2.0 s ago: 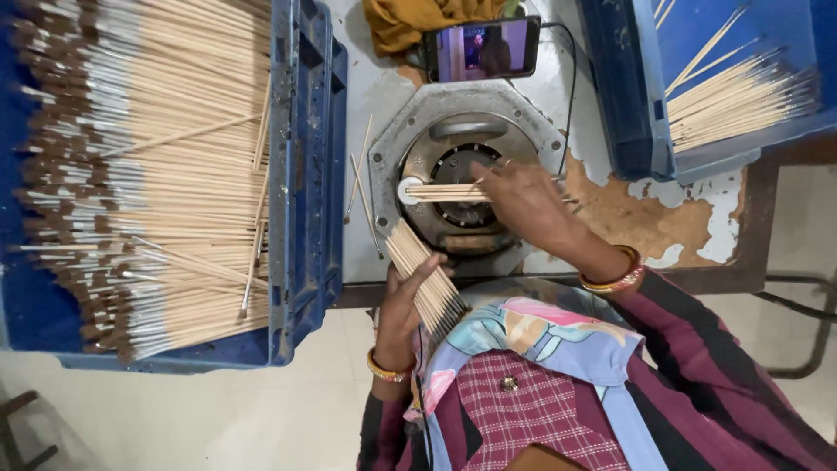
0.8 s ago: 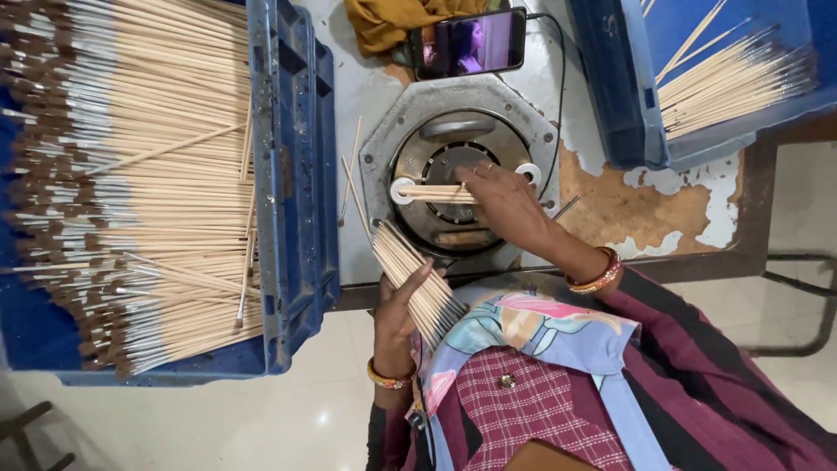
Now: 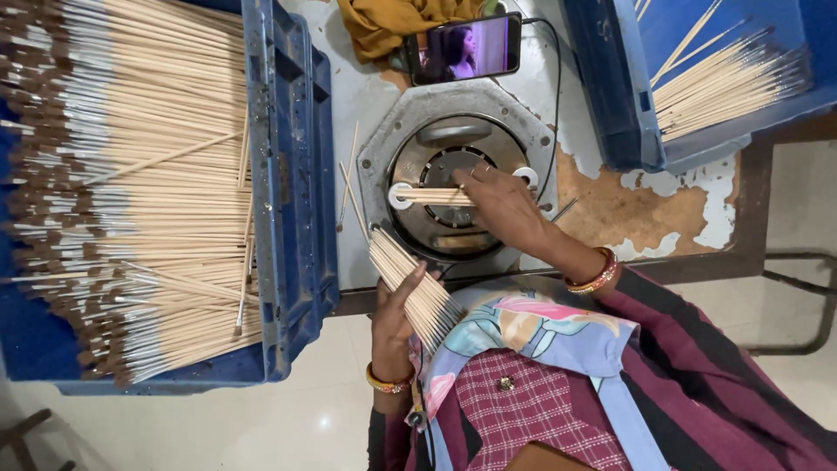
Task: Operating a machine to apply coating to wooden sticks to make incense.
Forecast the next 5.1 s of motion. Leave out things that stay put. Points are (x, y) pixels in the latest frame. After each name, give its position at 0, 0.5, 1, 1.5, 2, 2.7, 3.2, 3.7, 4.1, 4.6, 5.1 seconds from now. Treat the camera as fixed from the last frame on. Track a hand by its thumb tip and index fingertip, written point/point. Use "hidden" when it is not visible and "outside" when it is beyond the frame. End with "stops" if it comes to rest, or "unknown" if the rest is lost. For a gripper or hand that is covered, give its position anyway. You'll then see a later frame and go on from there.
large bundle of wooden brush sticks: (412, 287) (419, 283) (417, 283) (421, 281) (423, 272) (425, 277) (414, 280) (412, 276) (412, 278) (410, 274) (406, 283)
small bunch of wooden brush sticks: (464, 198) (468, 194) (448, 253) (464, 198) (476, 201) (515, 179) (682, 101) hidden hidden hidden hidden
left hand: (420, 271)/(418, 264) (422, 264)/(422, 257) (440, 275)/(431, 255) (431, 274)/(424, 259) (444, 272)/(436, 255) (456, 278)/(449, 264) (432, 273)/(423, 256) (432, 269)/(422, 254) (428, 271)/(418, 255) (427, 268)/(416, 253) (424, 278)/(409, 256)
right hand: (474, 203)/(461, 180) (482, 188)/(468, 174) (442, 272)/(429, 241) (481, 197)/(464, 180) (458, 233)/(470, 227) (512, 208)/(504, 176) (693, 105)/(687, 87) (740, 370)/(751, 430) (704, 429)/(740, 434) (731, 418)/(753, 412) (625, 154)/(656, 153)

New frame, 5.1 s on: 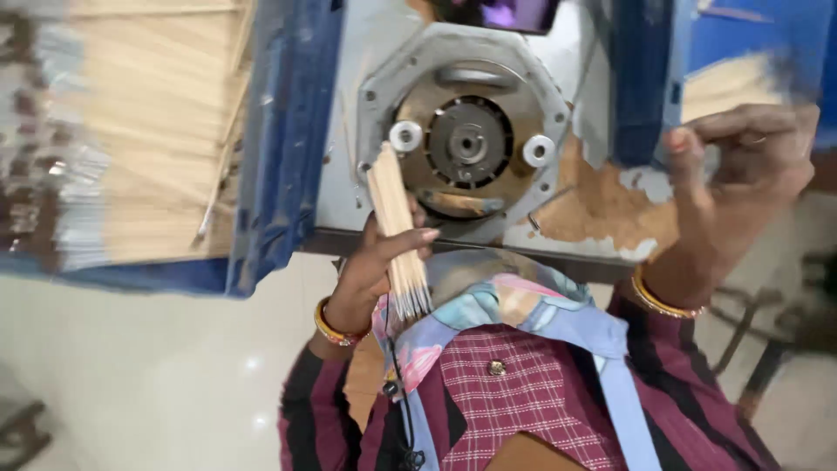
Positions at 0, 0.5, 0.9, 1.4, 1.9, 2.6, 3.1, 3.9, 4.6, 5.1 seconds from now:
large bundle of wooden brush sticks: (399, 233) (51, 207) (116, 209) (118, 183) (71, 212) (39, 207) (227, 231) (453, 260) (435, 254) (374, 222)
left hand: (419, 231)/(406, 204) (91, 197)/(38, 146) (125, 183)/(104, 123) (154, 164)/(165, 120) (139, 215)/(102, 175) (80, 182)/(62, 174) (71, 170)/(41, 149) (448, 237)/(463, 209) (446, 235)/(444, 190) (388, 208)/(381, 193)
right hand: (666, 129)/(701, 132) (722, 79)/(723, 73) (718, 95)/(734, 96) (717, 91)/(731, 91) (711, 87)/(723, 90) (709, 91)/(712, 90) (711, 87)/(722, 83) (402, 252)/(409, 235) (387, 200)/(392, 178) (536, 112)/(533, 116)

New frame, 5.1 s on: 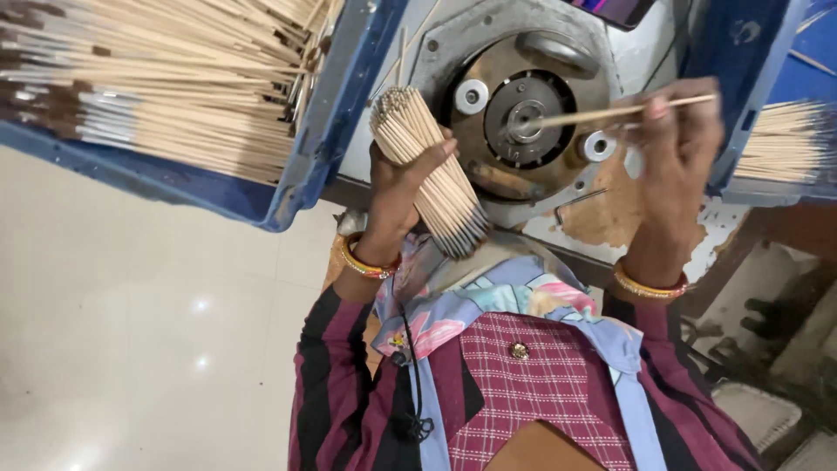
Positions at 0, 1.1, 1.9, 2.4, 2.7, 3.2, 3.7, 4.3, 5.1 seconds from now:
large bundle of wooden brush sticks: (429, 170) (459, 206) (434, 200) (425, 197) (418, 198) (450, 188) (420, 203) (432, 194) (440, 199)
small bunch of wooden brush sticks: (615, 113) (510, 184) (543, 108) (547, 114) (532, 111) (524, 178) (543, 114) (554, 111) (550, 113)
left hand: (452, 159)/(443, 141) (483, 208)/(467, 164) (449, 182)/(439, 156) (444, 167)/(437, 153) (432, 183)/(426, 166) (478, 196)/(467, 146) (433, 181)/(424, 156) (441, 154)/(442, 145) (455, 175)/(452, 150)
right hand: (660, 95)/(646, 101) (509, 197)/(504, 171) (545, 117)/(544, 101) (559, 130)/(563, 102) (534, 116)/(533, 101) (533, 196)/(529, 179) (545, 116)/(546, 92) (561, 119)/(564, 82) (560, 120)/(560, 84)

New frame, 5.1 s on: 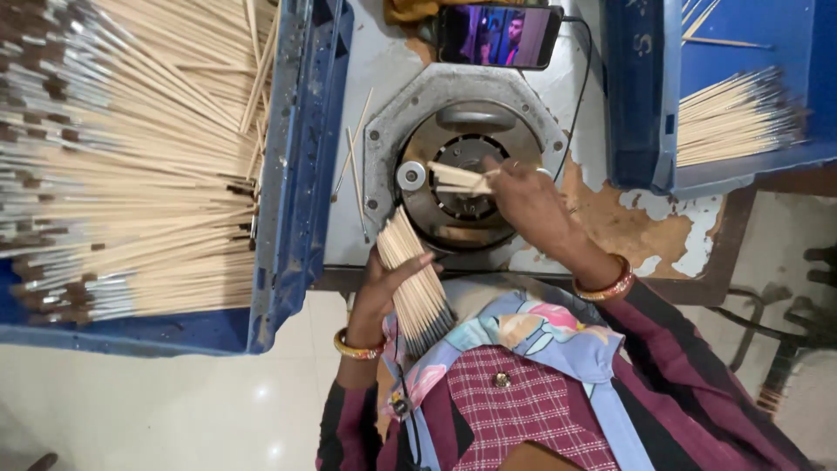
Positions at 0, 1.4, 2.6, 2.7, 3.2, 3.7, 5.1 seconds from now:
small bunch of wooden brush sticks: (487, 183) (475, 244) (479, 183) (479, 187) (487, 182) (450, 253) (478, 187)
left hand: (421, 257)/(414, 234) (442, 265)/(434, 229) (417, 265)/(405, 246) (418, 266)/(403, 245) (424, 250)/(420, 234) (442, 261)/(435, 241) (423, 261)/(420, 251)
right hand: (499, 186)/(486, 159) (494, 253)/(466, 229) (495, 187)/(483, 164) (488, 192)/(477, 171) (500, 184)/(492, 166) (469, 250)/(451, 232) (490, 192)/(473, 167)

